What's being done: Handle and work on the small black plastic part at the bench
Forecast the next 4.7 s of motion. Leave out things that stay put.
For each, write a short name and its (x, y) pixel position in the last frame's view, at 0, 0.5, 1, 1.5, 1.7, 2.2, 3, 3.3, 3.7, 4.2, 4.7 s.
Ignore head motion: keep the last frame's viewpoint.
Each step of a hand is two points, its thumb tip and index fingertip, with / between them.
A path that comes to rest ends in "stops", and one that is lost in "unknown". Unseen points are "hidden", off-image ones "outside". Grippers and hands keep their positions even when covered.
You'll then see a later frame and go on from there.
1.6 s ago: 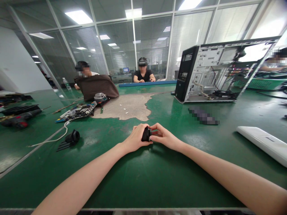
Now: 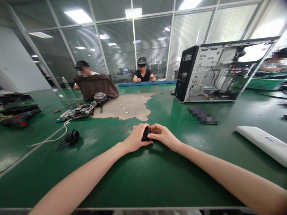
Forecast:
right hand: (148, 136)/(149, 130) (151, 134)/(148, 131) (150, 138)/(150, 133) (150, 135)/(150, 133) (150, 137)/(150, 132) (150, 138)/(150, 133) (151, 137)/(151, 132) (150, 136)/(150, 131) (151, 136)/(151, 132) (151, 138)/(151, 134) (151, 142)/(151, 133)

